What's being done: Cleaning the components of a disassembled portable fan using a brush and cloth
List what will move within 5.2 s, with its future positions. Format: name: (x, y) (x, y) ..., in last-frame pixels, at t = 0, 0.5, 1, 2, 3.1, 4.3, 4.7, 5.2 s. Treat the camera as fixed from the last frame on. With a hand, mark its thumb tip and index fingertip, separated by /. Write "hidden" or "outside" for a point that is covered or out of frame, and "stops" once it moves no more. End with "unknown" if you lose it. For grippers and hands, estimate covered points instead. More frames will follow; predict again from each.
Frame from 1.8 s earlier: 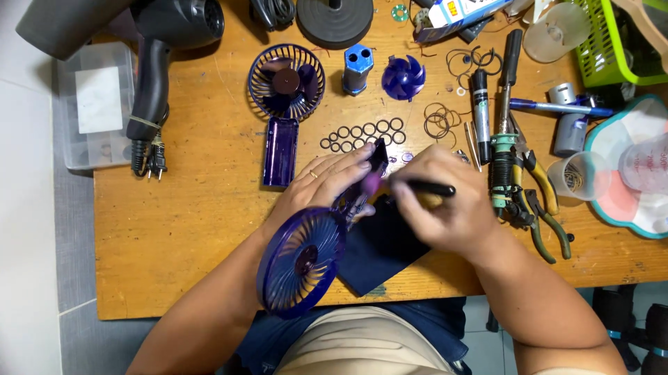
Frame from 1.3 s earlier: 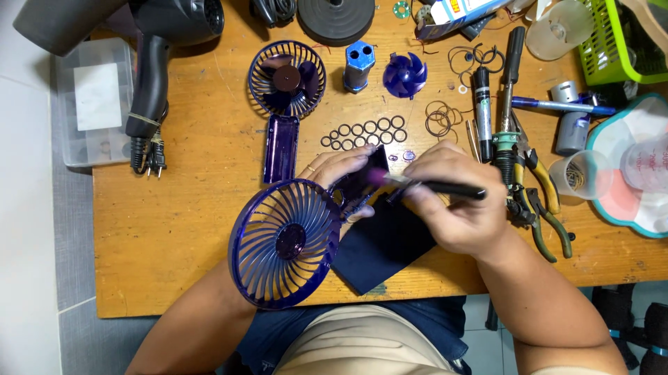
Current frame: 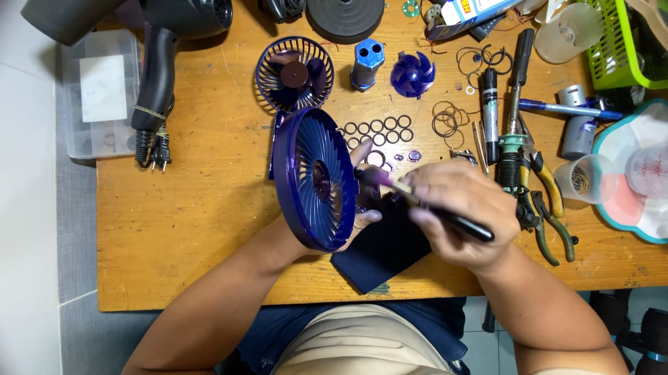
purple fan housing half with round grille and handle: (329, 185) (284, 160) (338, 148) (346, 153) (329, 126) (329, 125) (331, 127) (339, 140)
black-handled brush with pink bristles: (426, 203) (421, 190) (407, 224) (397, 206) (383, 172) (358, 159) (380, 163) (388, 178)
clear measuring jug with red markings: (650, 172) (650, 172) (650, 172) (650, 172) (491, 336) (533, 286) outside outside
left hand: (376, 203)/(367, 142) (344, 197)/(347, 148) (323, 188)/(373, 184) (350, 202)/(381, 172) (334, 170)/(365, 145) (330, 157)/(362, 137) (335, 163)/(364, 139) (342, 178)/(370, 152)
right hand: (409, 208)/(407, 195) (403, 190)/(404, 180) (391, 213)/(385, 199) outside outside/(586, 359) outside outside outside

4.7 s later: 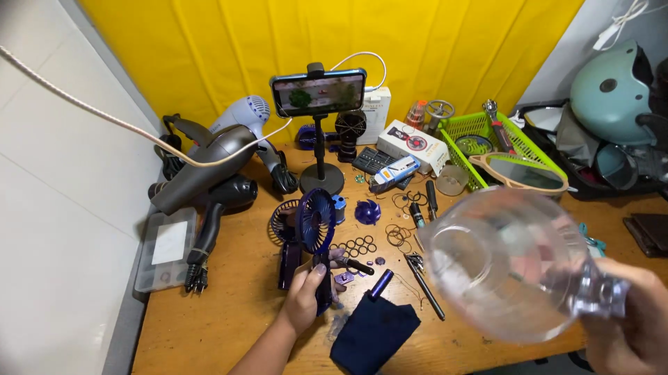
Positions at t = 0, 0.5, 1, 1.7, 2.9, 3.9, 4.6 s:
purple fan housing half with round grille and handle: (317, 245) (323, 251) (320, 249) (308, 240) (335, 246) stops
black-handled brush with pink bristles: (353, 265) (359, 272) (356, 271) (372, 271) (366, 282) (348, 303) (357, 290)
clear measuring jug with red markings: (508, 264) (587, 231) (562, 231) (491, 230) stops
left hand: (322, 266)/(341, 252) (327, 273)/(345, 259) (322, 270)/(347, 259) (312, 259)/(334, 244) (318, 259)/(352, 275) stops
right hand: (586, 302)/(573, 264) (621, 275)/(625, 266) (590, 267)/(596, 266) (369, 281)/(363, 267) (364, 292)/(360, 280) (343, 311)/(338, 302) (358, 304)/(347, 290)

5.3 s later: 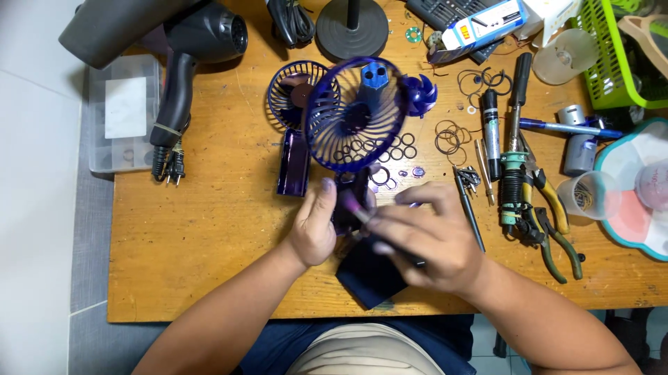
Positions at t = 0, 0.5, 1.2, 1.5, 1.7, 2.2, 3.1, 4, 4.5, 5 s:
purple fan housing half with round grille and handle: (355, 148) (340, 141) (346, 144) (351, 145) (360, 145) (364, 147) (364, 142) (369, 147) (377, 152) (363, 142)
black-handled brush with pink bristles: (384, 231) (381, 241) (393, 229) (402, 228) (389, 252) (398, 216) (396, 220) (380, 250) (405, 218) (401, 230)
left hand: (327, 174)/(361, 189) (319, 172)/(360, 171) (329, 179)/(356, 194) (335, 182)/(369, 192) (348, 185)/(376, 194) (346, 186)/(377, 179) (340, 181)/(373, 202) (341, 184)/(376, 200) (352, 189)/(378, 205) (349, 181)/(381, 181)
right hand: (380, 249)/(368, 225) (373, 251)/(369, 231) (382, 239)/(381, 217) (391, 242)/(383, 218) (382, 263)/(373, 240) (387, 233)/(387, 208) (387, 235)/(386, 212) (371, 264)/(358, 239) (399, 237)/(397, 215) (392, 243)/(386, 221)

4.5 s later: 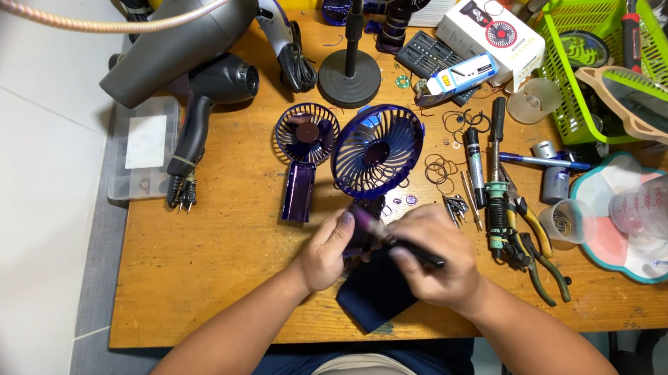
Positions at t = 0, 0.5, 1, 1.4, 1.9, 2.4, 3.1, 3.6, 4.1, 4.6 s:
purple fan housing half with round grille and handle: (371, 181) (359, 173) (360, 176) (360, 175) (368, 177) (369, 179) (369, 181) (367, 177) (367, 181) (369, 184)
black-handled brush with pink bristles: (397, 239) (393, 249) (385, 252) (392, 249) (391, 240) (410, 234) (400, 236) (405, 238) (390, 259) (405, 232)
left hand: (349, 215)/(373, 230) (346, 208)/(375, 208) (347, 210)/(375, 211) (348, 206)/(375, 205) (354, 214)/(377, 220) (355, 220)/(381, 214) (357, 223)/(378, 210) (352, 212)/(369, 196) (354, 217)/(366, 230) (358, 219)/(380, 206)
right hand: (392, 255)/(389, 236) (385, 261)/(380, 242) (375, 261)/(370, 244) (388, 256)/(377, 245) (385, 253)/(376, 238) (407, 245)/(397, 227) (392, 248)/(385, 230) (399, 254)/(387, 233) (383, 270)/(373, 253) (405, 250)/(392, 229)

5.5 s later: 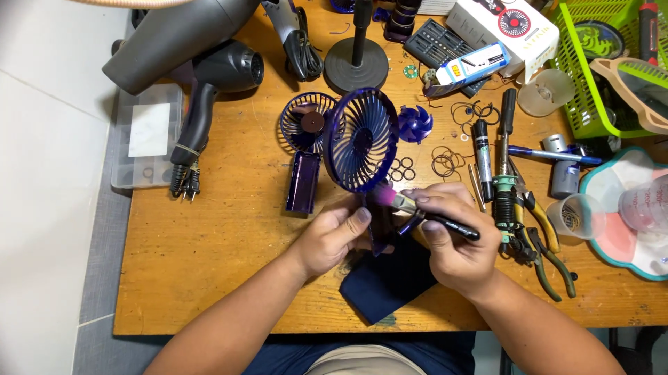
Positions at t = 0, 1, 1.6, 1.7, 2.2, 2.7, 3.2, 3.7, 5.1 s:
purple fan housing half with round grille and handle: (366, 172) (359, 168) (359, 168) (358, 167) (367, 169) (373, 177) (358, 168) (345, 159) (365, 166)
black-handled brush with pink bristles: (426, 214) (419, 228) (408, 237) (416, 232) (404, 239) (428, 220) (411, 238) (395, 242) (386, 250)
left hand: (370, 209)/(390, 204) (357, 203)/(379, 190) (357, 206)/(380, 193) (358, 202)/(380, 186) (358, 211)/(382, 215) (370, 216)/(394, 207) (359, 204)/(380, 190) (343, 198)/(360, 176) (341, 195)/(368, 192)
right hand: (429, 222)/(417, 204) (419, 238)/(404, 219) (404, 245)/(393, 232) (411, 243)/(399, 223) (397, 248)/(387, 234) (432, 230)/(414, 211) (405, 239)/(393, 234) (390, 252)/(383, 239) (377, 264)/(371, 246)

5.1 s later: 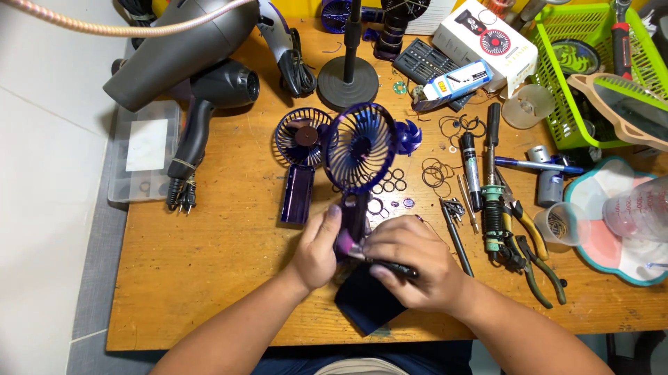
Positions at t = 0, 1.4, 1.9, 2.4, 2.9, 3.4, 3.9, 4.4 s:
purple fan housing half with round grille and handle: (357, 178) (373, 189) (365, 184) (362, 178) (365, 180) (372, 186) (358, 174) (351, 173)
black-handled brush with pink bristles: (378, 259) (401, 252) (380, 272) (382, 271) (393, 250) (382, 267) (385, 259) (376, 259)
left hand: (334, 207)/(360, 203) (353, 219)/(374, 245) (340, 210)/(372, 204) (336, 205)/(348, 199) (343, 205)/(373, 216) (345, 212)/(375, 219) (337, 205)/(371, 208) (334, 201)/(364, 209)
right hand: (369, 273)/(363, 255) (388, 264)/(387, 234) (361, 283)/(355, 259) (367, 280)/(356, 258) (379, 257)/(373, 231) (363, 276)/(355, 253) (366, 269)/(358, 249) (361, 263)/(355, 256)

